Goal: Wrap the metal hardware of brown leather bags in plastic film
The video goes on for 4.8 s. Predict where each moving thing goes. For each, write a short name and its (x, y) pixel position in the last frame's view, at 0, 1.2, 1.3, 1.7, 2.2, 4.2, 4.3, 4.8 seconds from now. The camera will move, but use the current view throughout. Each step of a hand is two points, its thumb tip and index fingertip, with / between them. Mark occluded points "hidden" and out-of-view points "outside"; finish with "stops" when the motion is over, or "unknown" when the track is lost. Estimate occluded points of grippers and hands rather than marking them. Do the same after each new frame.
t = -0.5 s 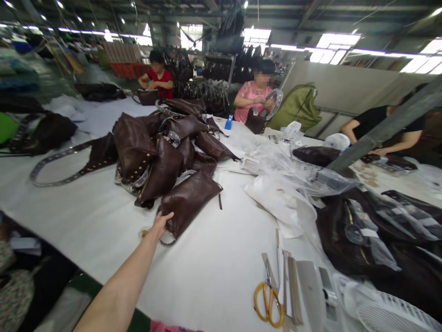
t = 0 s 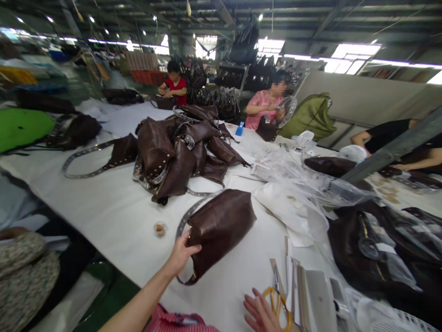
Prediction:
brown leather bag with gold zipper and studded strap: (220, 230) (227, 271) (228, 271) (225, 270) (227, 270) (234, 276) (231, 282) (233, 284)
left hand: (201, 246)/(201, 231) (180, 217)/(188, 227) (181, 215)/(188, 227) (192, 220)/(198, 213) (200, 238)/(214, 232) (227, 222)/(231, 222) (217, 231)/(220, 227) (228, 246)/(228, 241)
right hand: (261, 296)/(253, 288) (215, 285)/(216, 252) (218, 288)/(217, 254) (226, 267)/(225, 253) (215, 235)/(217, 220) (249, 240)/(238, 233) (243, 242)/(235, 237) (229, 229)/(223, 235)

